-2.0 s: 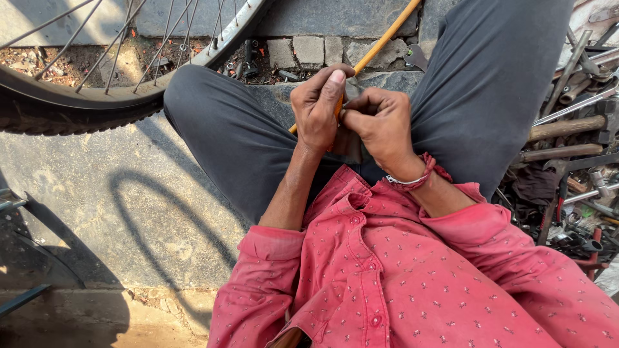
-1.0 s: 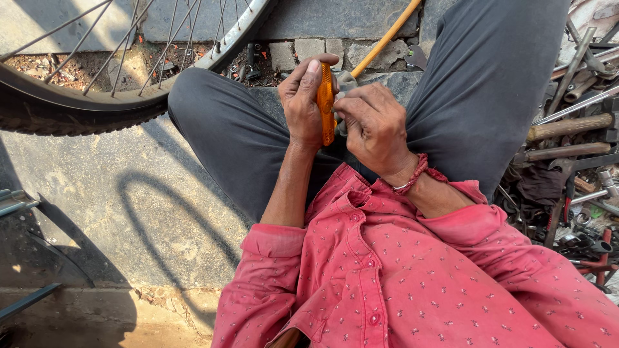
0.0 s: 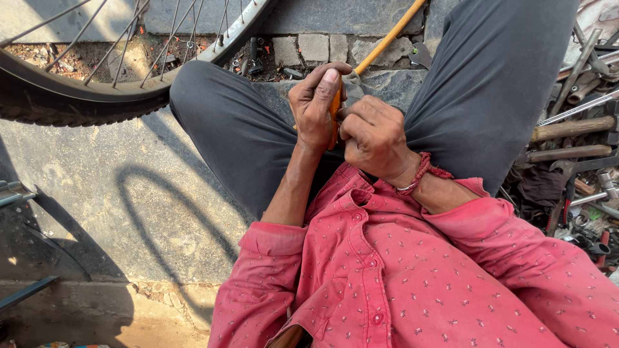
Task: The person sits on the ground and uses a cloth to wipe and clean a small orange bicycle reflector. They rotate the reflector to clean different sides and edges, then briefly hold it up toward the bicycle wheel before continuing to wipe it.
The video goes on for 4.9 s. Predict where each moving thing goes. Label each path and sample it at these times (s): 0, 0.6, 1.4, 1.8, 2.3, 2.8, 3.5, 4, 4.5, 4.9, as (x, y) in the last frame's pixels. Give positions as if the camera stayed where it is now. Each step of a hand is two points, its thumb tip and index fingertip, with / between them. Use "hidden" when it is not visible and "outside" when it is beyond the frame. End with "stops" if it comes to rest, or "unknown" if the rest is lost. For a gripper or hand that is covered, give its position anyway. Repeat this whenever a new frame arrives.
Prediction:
orange bicycle reflector: (336, 111) (329, 109) (320, 106) (317, 103) (322, 106) (318, 107) (322, 109) (328, 109) (340, 113) (343, 116)
dirty grey-brown cloth: (343, 138) (346, 147) (341, 127) (347, 108) (342, 117) (337, 127) (333, 117) (340, 124) (346, 130) (348, 132)
left hand: (330, 73)/(346, 70) (341, 80)/(350, 76) (301, 65)/(328, 62) (294, 64)/(322, 59) (304, 67)/(330, 61) (298, 64)/(330, 62) (306, 64)/(333, 66) (321, 65)/(342, 67) (341, 68)/(359, 75) (346, 70)/(360, 82)
right hand: (352, 128)/(350, 132) (339, 120)/(357, 125) (349, 106)/(346, 88) (356, 93)/(359, 92) (344, 112)/(340, 101) (340, 114)/(340, 106) (334, 118)/(336, 112) (336, 118)/(334, 113) (350, 109)/(357, 108) (351, 109)/(361, 109)

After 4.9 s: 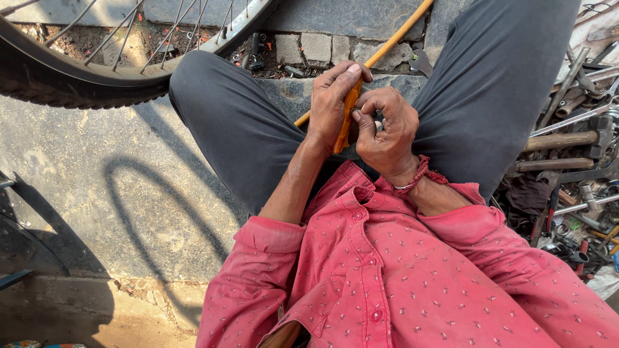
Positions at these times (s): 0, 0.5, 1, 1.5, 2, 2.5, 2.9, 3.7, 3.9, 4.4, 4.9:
orange bicycle reflector: (347, 115) (346, 119) (346, 119) (344, 125) (340, 118) (324, 102) (328, 104) (340, 104) (344, 106) (341, 116) (344, 120)
orange bicycle reflector: hidden hidden hidden hidden (338, 142) (338, 129) (342, 129) (342, 133) (340, 132) (341, 143) (341, 136)
dirty grey-brown cloth: (354, 130) (353, 129) (355, 128) (356, 126) (357, 125) (351, 109) (356, 106) (366, 101) (374, 99) (361, 114) (360, 117)
left hand: (354, 69)/(367, 82) (356, 70)/(368, 87) (357, 69)/(368, 86) (361, 78)/(372, 91) (354, 77)/(368, 91) (315, 55)/(341, 63) (318, 57)/(350, 63) (331, 59)/(363, 62) (337, 76)/(369, 66) (342, 94)/(369, 76) (344, 101)/(366, 82)
right hand: (358, 108)/(369, 108) (357, 110)/(370, 111) (356, 110)/(372, 113) (358, 117)/(362, 127) (363, 108)/(381, 108) (365, 90)/(369, 83) (363, 89)/(367, 79) (373, 72)/(376, 67) (385, 62)/(388, 60) (355, 93)/(356, 85) (355, 88)/(358, 83)

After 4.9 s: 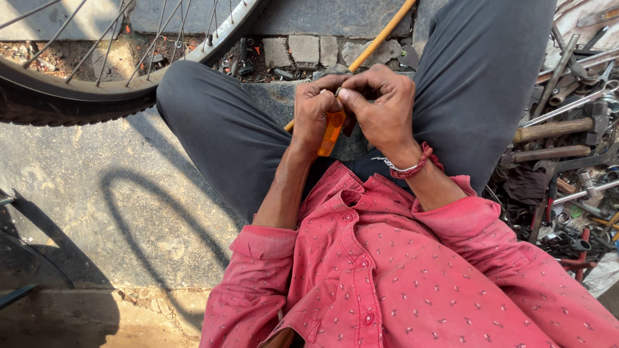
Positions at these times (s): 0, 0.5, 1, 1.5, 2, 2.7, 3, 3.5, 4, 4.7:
orange bicycle reflector: (334, 124) (337, 119) (316, 99) (341, 91) (336, 102) (343, 90) stops
orange bicycle reflector: (331, 140) (331, 133) (331, 127) (310, 116) hidden hidden hidden hidden hidden (325, 106)
dirty grey-brown cloth: (349, 120) (362, 104) (344, 115) (362, 105) (363, 98) (361, 113) hidden hidden hidden (366, 92)
left hand: (333, 105)/(354, 84) (332, 104)/(356, 79) (301, 66)/(321, 51) (278, 66)/(304, 84) (328, 72)/(343, 65) (353, 98)/(345, 66) (357, 100)/(352, 71) (354, 93)/(348, 68) (352, 96)/(346, 70) (361, 99)/(347, 67)
right hand: (342, 92)/(345, 87) (361, 65)/(362, 61) (351, 94)/(349, 93) (382, 65)/(383, 63) (373, 62)/(374, 58) (357, 84)/(360, 77) (364, 83)/(365, 81) (356, 88)/(356, 83) (353, 89)/(355, 85) (374, 80)/(378, 76)

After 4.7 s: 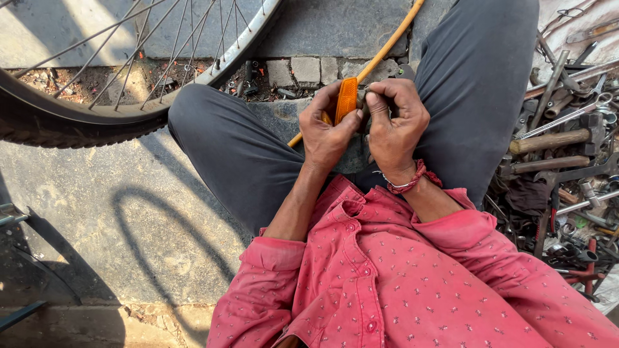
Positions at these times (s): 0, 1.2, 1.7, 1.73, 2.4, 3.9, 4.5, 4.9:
orange bicycle reflector: (346, 102) (351, 107) (353, 108) (356, 110) (350, 108) (325, 107) (322, 110) (325, 105)
orange bicycle reflector: (326, 118) hidden hidden hidden hidden (334, 147) (337, 145) (339, 144)
dirty grey-brown cloth: (364, 104) hidden hidden hidden hidden (343, 118) (341, 142) (341, 123)
left hand: (360, 111)/(346, 81) (357, 113)/(353, 88) (359, 114)/(354, 87) (360, 114)/(354, 87) (355, 114)/(351, 86) (314, 85)/(324, 81) (313, 85)/(317, 83) (315, 81)/(322, 80)
right hand: (371, 93)/(375, 89) (365, 105)/(369, 109) (371, 101)/(378, 101) (372, 100)/(380, 101) (361, 106)/(368, 100) (351, 107)/(352, 95) (337, 130)/(333, 126) (345, 110)/(347, 103)

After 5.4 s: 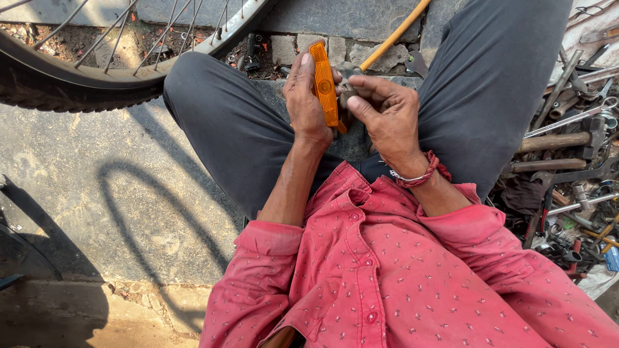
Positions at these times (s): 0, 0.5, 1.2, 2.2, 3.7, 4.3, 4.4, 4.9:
orange bicycle reflector: (325, 85) (328, 86) (325, 88) (346, 99) (319, 84) stops
dirty grey-brown cloth: (346, 104) (349, 115) (356, 114) (359, 111) (349, 116) stops
left hand: (303, 58)/(320, 45) (315, 62)/(325, 45) (312, 64)/(322, 48) (343, 70)/(354, 60) (303, 57)/(314, 43) stops
right hand: (352, 102)/(351, 83) (336, 111)/(335, 103) (338, 108)/(338, 103) (360, 78)/(360, 74) (336, 111)/(333, 109) (334, 114)/(334, 115) stops

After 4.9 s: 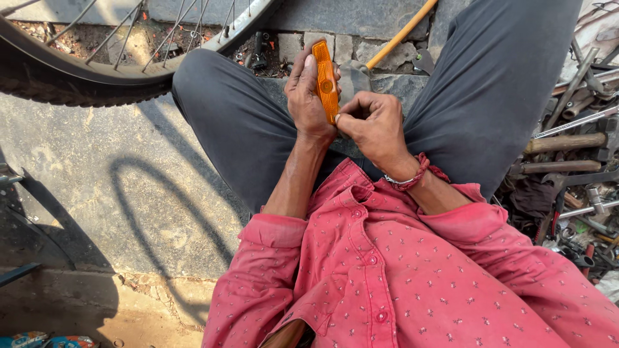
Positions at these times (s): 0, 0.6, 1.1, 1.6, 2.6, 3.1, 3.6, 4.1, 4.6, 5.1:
orange bicycle reflector: (326, 83) (303, 73) (315, 75) (330, 86) (324, 88) (331, 89) (333, 88) (339, 85) (325, 83) (334, 85)
orange bicycle reflector: hidden (336, 103) (344, 117) hidden hidden hidden hidden hidden (339, 106) hidden
dirty grey-brown cloth: (354, 115) (346, 89) (340, 107) (346, 117) (343, 121) (345, 125) (352, 125) (354, 126) (342, 126) (350, 128)
left hand: (307, 56)/(319, 39) (277, 52)/(296, 28) (289, 51)/(307, 25) (319, 51)/(337, 38) (312, 54)/(334, 30) (320, 54)/(345, 34) (325, 56)/(344, 35) (333, 59)/(349, 40) (312, 49)/(335, 28) (319, 53)/(343, 37)
right hand: (339, 112)/(340, 113) (359, 90)/(364, 87) (344, 104)/(345, 95) (333, 113)/(337, 103) (342, 114)/(348, 108) (329, 120)/(332, 116) (329, 130)/(334, 128) (331, 126)/(337, 127) (338, 117)/(348, 116) (325, 119)/(334, 120)

